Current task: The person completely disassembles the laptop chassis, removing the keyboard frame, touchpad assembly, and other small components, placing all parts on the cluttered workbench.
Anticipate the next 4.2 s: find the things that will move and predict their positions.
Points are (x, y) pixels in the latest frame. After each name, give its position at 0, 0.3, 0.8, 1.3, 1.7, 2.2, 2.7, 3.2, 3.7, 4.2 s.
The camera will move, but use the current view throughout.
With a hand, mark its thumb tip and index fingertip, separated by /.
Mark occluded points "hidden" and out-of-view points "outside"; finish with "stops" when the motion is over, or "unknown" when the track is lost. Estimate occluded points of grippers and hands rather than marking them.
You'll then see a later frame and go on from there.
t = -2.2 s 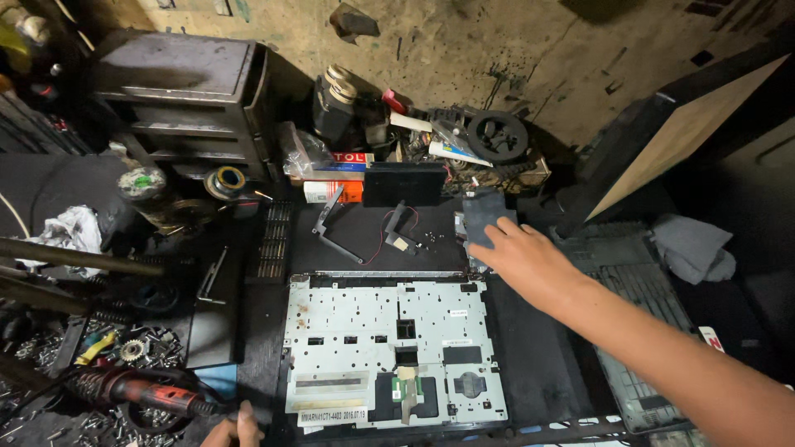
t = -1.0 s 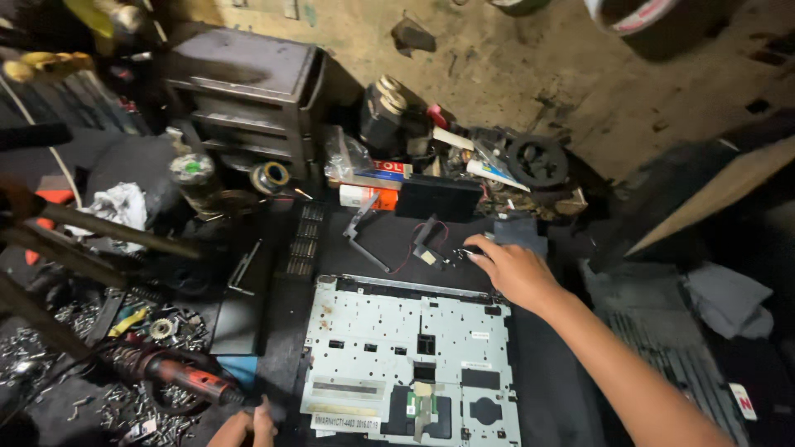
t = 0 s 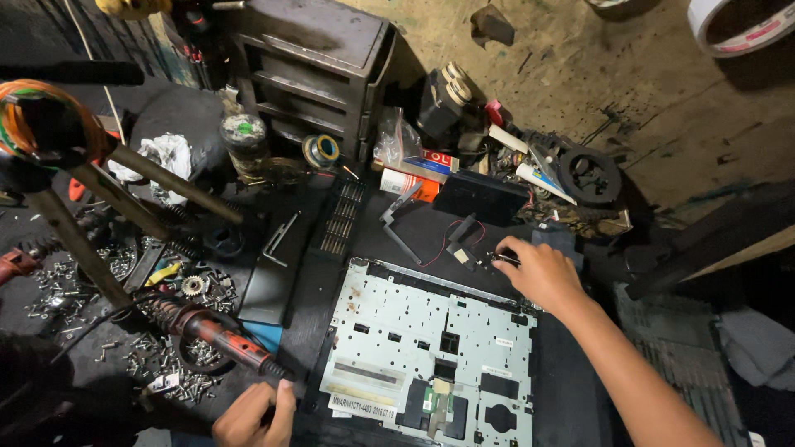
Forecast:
black precision screwdriver: (509, 260) (520, 257) (462, 252) (402, 247) (398, 243) (373, 228) (367, 244) stops
left hand: (281, 381)/(276, 422) (282, 380)/(276, 422) (281, 378)/(265, 426) (281, 378)/(261, 428) (281, 378)/(259, 428) (281, 379)/(258, 430) stops
right hand: (497, 264)/(502, 254) (523, 265)/(504, 266) (587, 216)/(578, 216) (375, 247)/(385, 253) (367, 248)/(379, 253) (347, 262)/(366, 219) (351, 232)/(407, 240) (363, 246)/(382, 239) (365, 252)/(375, 239) (393, 249)/(372, 238)

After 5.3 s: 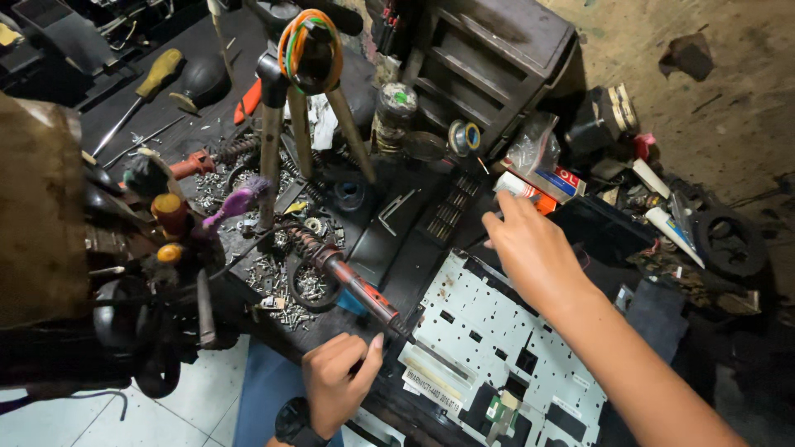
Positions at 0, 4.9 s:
left hand: (379, 335)/(350, 373) (361, 400)/(344, 415)
right hand: (490, 243)/(504, 240) outside

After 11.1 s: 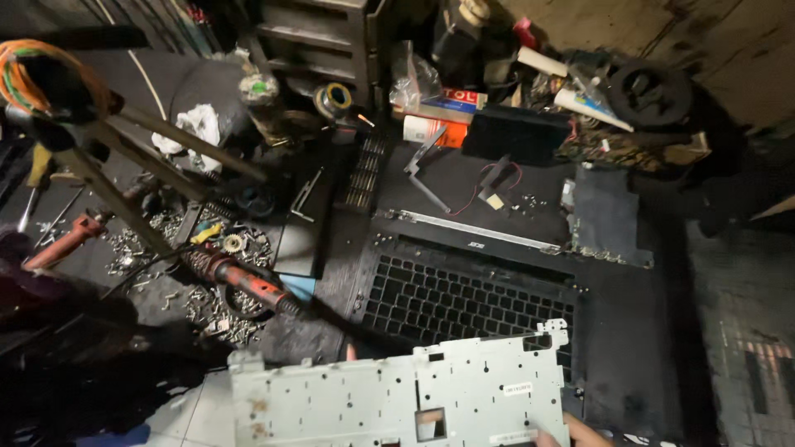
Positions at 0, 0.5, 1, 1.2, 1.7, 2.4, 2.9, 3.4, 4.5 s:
silver perforated keyboard backplate: (404, 416) (453, 396) (459, 405) (465, 406) (481, 400) (467, 349) (464, 340) (459, 339) (455, 328)
black precision screwdriver: hidden hidden hidden hidden hidden (616, 422) outside outside (539, 332)

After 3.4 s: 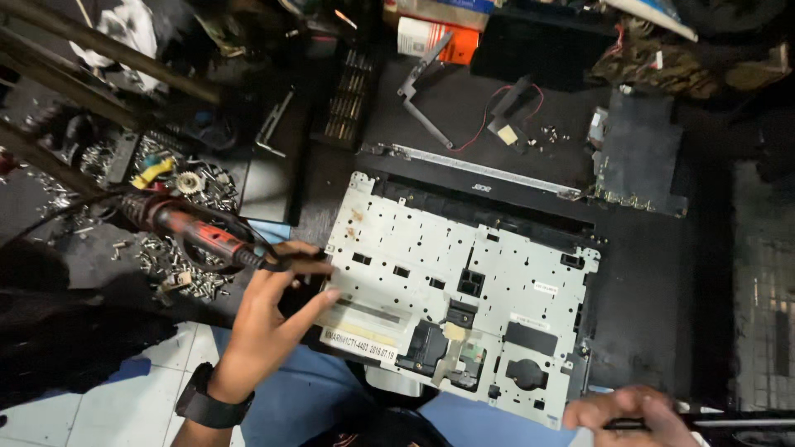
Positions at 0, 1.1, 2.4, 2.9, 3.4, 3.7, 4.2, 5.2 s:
black precision screwdriver: (677, 423) (550, 289) (550, 285) stops
left hand: (334, 296)/(329, 263) (329, 279)/(320, 260) stops
right hand: (645, 398)/(611, 396) (513, 278)/(514, 279) (513, 276)/(514, 276) (511, 275)/(512, 276) (511, 276)/(511, 276) (511, 274)/(510, 275) (511, 275)/(510, 279) (514, 272)/(511, 272)

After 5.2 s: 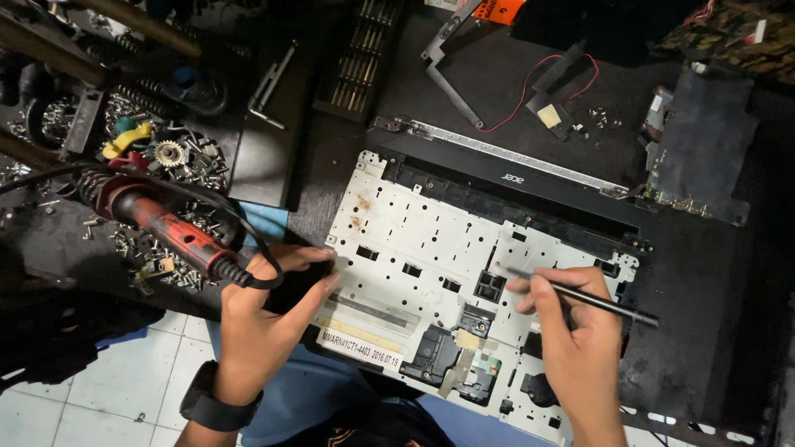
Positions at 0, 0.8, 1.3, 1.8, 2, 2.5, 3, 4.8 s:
silver perforated keyboard backplate: (473, 294) (473, 294) (473, 294) (474, 295) (478, 298) (470, 302) (490, 315) outside
black precision screwdriver: (584, 297) (572, 298) (570, 297) (571, 299) (613, 353) (470, 376) (518, 389) outside
left hand: (331, 280)/(317, 259) (330, 279)/(320, 256) (330, 279)/(320, 256) (329, 280)/(319, 258) (330, 280)/(326, 259) (327, 279)/(333, 261) (307, 265)/(307, 238) (341, 285)/(343, 281)
right hand: (543, 281)/(539, 280) (541, 278)/(545, 272) (546, 276)/(547, 275) (544, 281)/(541, 281) (609, 310)/(588, 283) (435, 380)/(432, 349) (485, 385)/(459, 364) outside

